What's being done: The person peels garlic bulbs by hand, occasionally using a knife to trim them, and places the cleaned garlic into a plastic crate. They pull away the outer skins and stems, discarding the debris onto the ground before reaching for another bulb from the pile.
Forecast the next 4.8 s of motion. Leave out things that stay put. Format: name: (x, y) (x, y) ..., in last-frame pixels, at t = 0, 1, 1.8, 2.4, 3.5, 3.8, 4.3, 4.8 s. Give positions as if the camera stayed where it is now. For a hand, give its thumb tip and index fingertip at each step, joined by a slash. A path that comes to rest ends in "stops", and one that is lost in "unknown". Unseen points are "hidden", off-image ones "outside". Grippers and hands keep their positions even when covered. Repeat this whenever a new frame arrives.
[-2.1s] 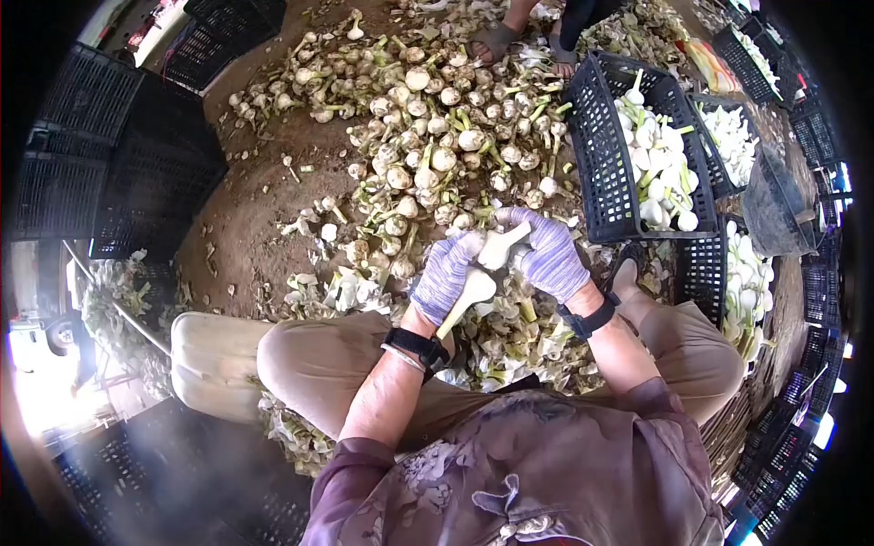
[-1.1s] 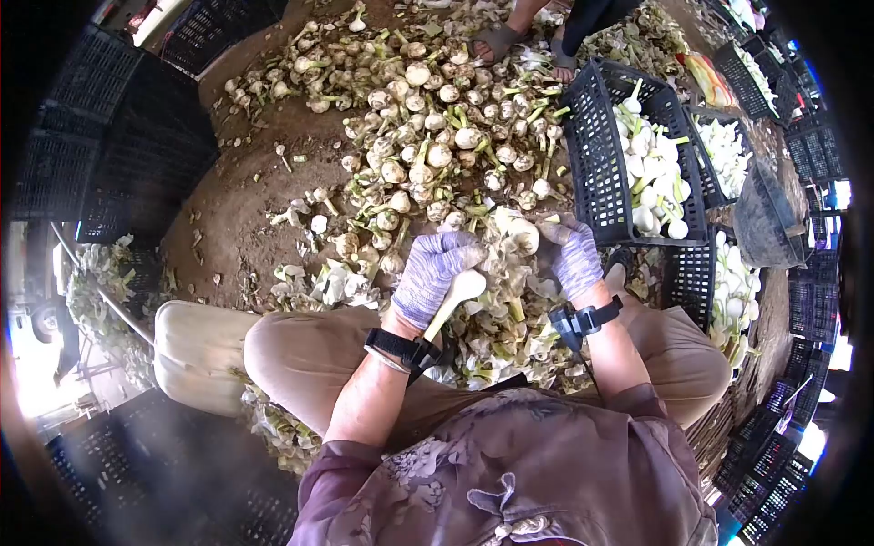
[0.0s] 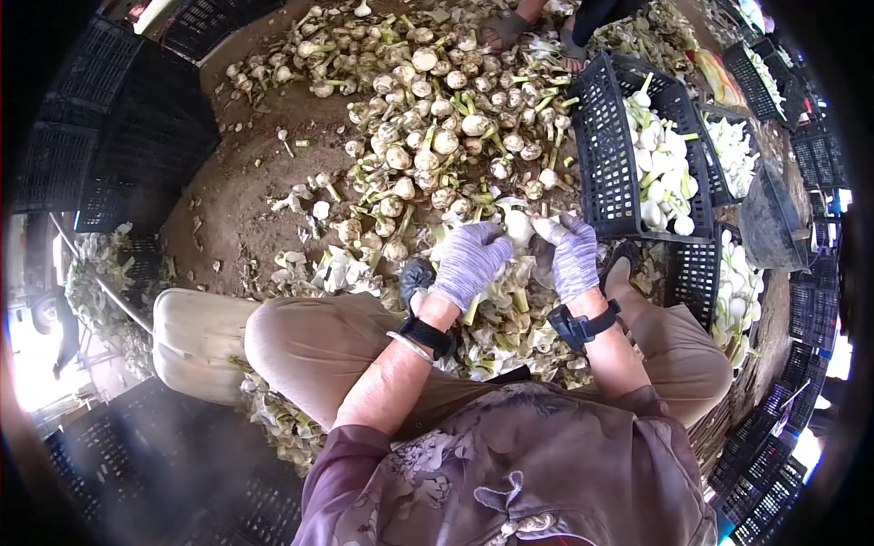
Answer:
peeled garlic bulb with long stem: (471, 308) (503, 269) hidden hidden hidden hidden hidden hidden
garlic bulb: (518, 228) (530, 261) (595, 143) hidden hidden hidden hidden hidden
garlic bulb: hidden hidden hidden (490, 211) (507, 245) (501, 239) (491, 241) (499, 241)
left hand: (509, 239)/(505, 237) (453, 206)/(461, 203) (517, 256)/(505, 268) (481, 236)/(479, 233) (521, 256)/(503, 208) (475, 222)/(495, 222) (476, 221)/(494, 233) (468, 221)/(460, 203)
right hand: (543, 218)/(540, 224) (518, 248)/(511, 224) (593, 139)/(586, 128) (488, 226)/(492, 214) (534, 239)/(531, 203) (524, 240)/(528, 197) (513, 242)/(516, 217) (530, 221)/(521, 215)

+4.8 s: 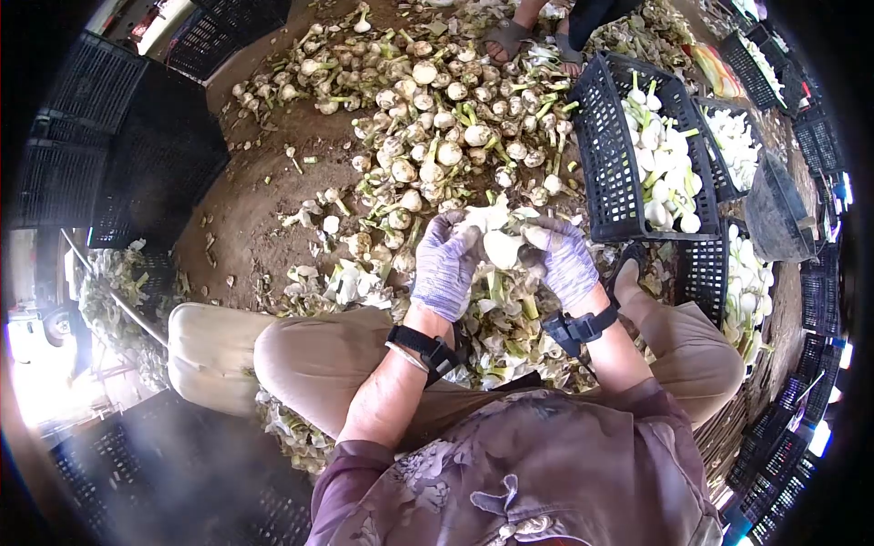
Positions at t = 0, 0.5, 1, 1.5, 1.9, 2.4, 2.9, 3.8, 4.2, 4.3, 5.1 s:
garlic bulb: (501, 248) (533, 222) (523, 223) (506, 229) (474, 261) (493, 263) (491, 266) (487, 273) stops
garlic bulb: (538, 197) (538, 197) (538, 197) (538, 197) (538, 197) (552, 189) (494, 228) (497, 234) stops
left hand: (470, 230)/(462, 213) (493, 252)/(488, 238) (433, 211)/(440, 209) (501, 241)/(493, 232) (473, 233)/(479, 229) (495, 238)/(497, 230) (504, 246)/(488, 207) (504, 241)/(501, 225) (473, 228)/(493, 234) (471, 224)/(494, 233) (484, 226)/(504, 241)
right hand: (530, 227)/(521, 221) (563, 212)/(557, 215) (548, 224)/(537, 224) (530, 228)/(525, 231) (516, 219)/(507, 209) (548, 184)/(547, 186) (531, 201)/(524, 207) (523, 213)/(516, 208) (520, 227)/(515, 205) (519, 229)/(515, 203) (523, 233)/(516, 219)

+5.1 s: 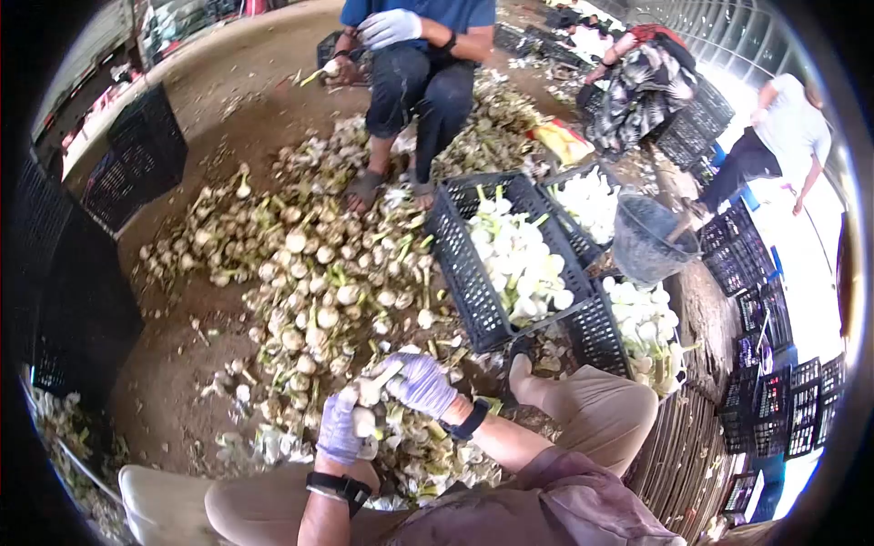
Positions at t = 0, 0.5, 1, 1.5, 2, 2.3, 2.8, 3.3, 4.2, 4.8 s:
garlic bulb: (363, 422) (356, 414) hidden hidden hidden (362, 395) hidden hidden hidden hidden
garlic bulb: (367, 393) (350, 380) (390, 396) (433, 338) (419, 363) (398, 408) hidden hidden hidden hidden
left hand: (351, 387)/(373, 393) (341, 384)/(351, 384) (365, 391)/(368, 397) (353, 398)/(346, 395) (352, 366)/(352, 367) (347, 365)/(357, 362) (370, 377)/(376, 374) (372, 404)/(372, 386) (361, 388)/(349, 369) (358, 401)/(346, 383)
right hand: (386, 383)/(378, 374) (399, 366)/(396, 365) (394, 375)/(391, 378) (451, 331)/(436, 331) (434, 351)/(420, 358) (405, 388)/(397, 372) (575, 208)/(569, 206) (338, 367)/(337, 348) (385, 356)/(387, 342) (369, 383)/(363, 374)

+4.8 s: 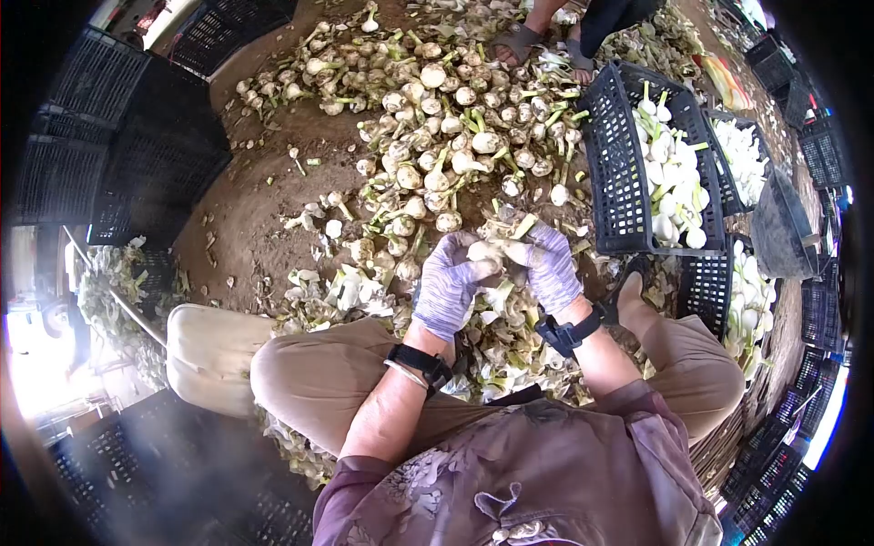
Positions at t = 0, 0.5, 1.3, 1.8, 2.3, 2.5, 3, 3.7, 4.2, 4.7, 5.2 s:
garlic bulb: (483, 254) (478, 251) (476, 254) (482, 241) (488, 254) (511, 231) (491, 238) (482, 288) hidden hidden hidden
garlic bulb: (512, 186) (512, 186) (512, 186) (512, 186) (512, 186) (512, 186) (512, 186) (512, 186) (502, 227) (531, 230) (530, 258)
left hand: (489, 264)/(479, 238) (488, 268)/(475, 238) (475, 249)/(474, 244) (465, 236)/(479, 235) (465, 245)/(459, 237) (491, 298)/(492, 286) (474, 253)/(476, 257) (480, 254)/(482, 247) (507, 251)/(475, 215) (530, 281)/(521, 231) (543, 278)/(558, 276)
right hand: (511, 246)/(505, 233) (501, 255)/(495, 242) (500, 251)/(497, 242) (514, 237)/(508, 226) (506, 242)/(504, 239) (531, 223)/(524, 225) (515, 229)/(512, 231) (523, 192)/(531, 176) (522, 205)/(519, 211) (533, 231)/(530, 238) (558, 259)/(558, 239)

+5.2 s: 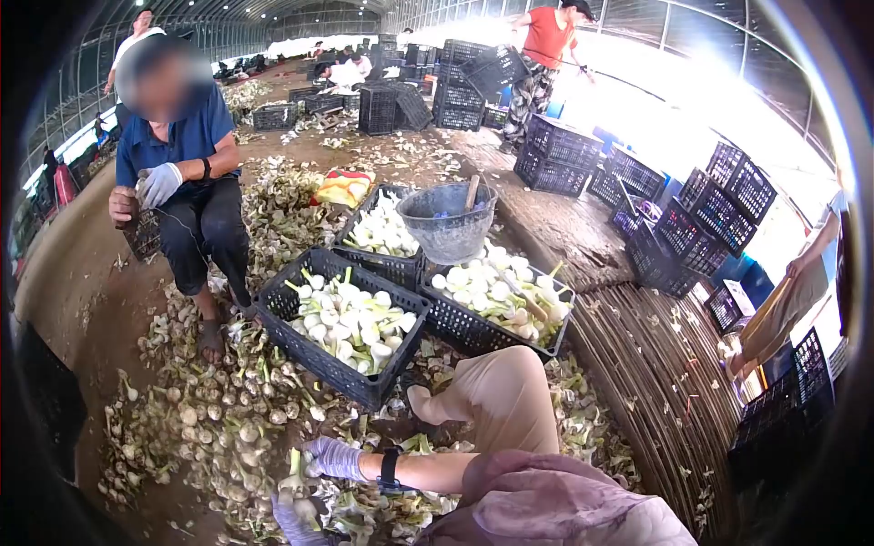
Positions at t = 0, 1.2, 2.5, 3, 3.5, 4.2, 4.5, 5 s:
garlic bulb: hidden (322, 514) hidden hidden hidden (301, 513) (295, 512) (290, 494)
garlic bulb: (294, 487) (289, 483) (296, 453) (289, 475) (296, 479) (288, 487) (296, 486) (304, 455)
left hand: (289, 497)/(302, 486) (296, 487)/(281, 476) (340, 510)/(335, 496) (295, 485)/(291, 479) (311, 486)/(280, 473) (275, 495)/(289, 487) (277, 493)/(274, 485) (329, 504)/(325, 496)
right hand: (302, 474)/(297, 463) (305, 476)/(303, 471) (301, 432)/(299, 432) (298, 464)/(296, 465) (295, 456)/(293, 458) (290, 456)/(284, 450) (293, 462)/(289, 463) (306, 429)/(305, 435)

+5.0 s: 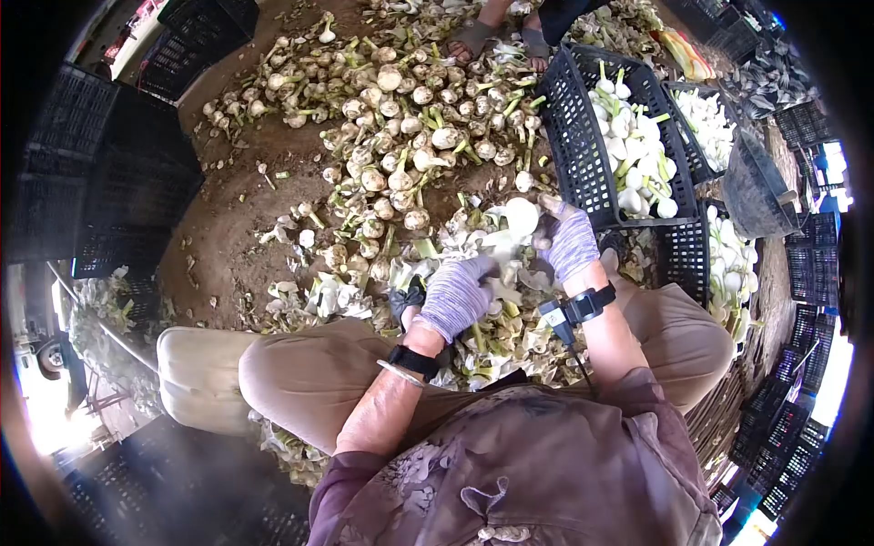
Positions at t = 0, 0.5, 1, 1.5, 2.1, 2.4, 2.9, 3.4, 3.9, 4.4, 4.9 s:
garlic bulb: (483, 245) (500, 223) (516, 202) hidden hidden hidden hidden hidden hidden hidden hidden
garlic bulb: (519, 216) (521, 221) (524, 237) hidden hidden hidden hidden hidden hidden hidden hidden
garlic bulb: (417, 218) (417, 218) (417, 218) (417, 218) (417, 218) (417, 218) (406, 225) (454, 213) (500, 242) (490, 234) (484, 240)
left hand: (489, 284)/(493, 272) (489, 234)/(487, 233) (452, 213)/(464, 211) (486, 222)/(488, 224) (458, 260)/(455, 255) (452, 251)/(440, 253) (439, 242)/(437, 231) (467, 221)/(448, 201) (504, 261)/(490, 214) (480, 227)/(490, 216) (483, 233)/(493, 234)
right hand: (548, 196)/(540, 200) (551, 205)/(544, 214) (544, 216)/(539, 201) (614, 136)/(593, 121) (458, 235)/(426, 243) (458, 208)/(418, 211) (408, 228)/(398, 214) (471, 244)/(461, 204) (524, 213)/(520, 221) (525, 233)/(522, 215) (497, 244)/(496, 222)

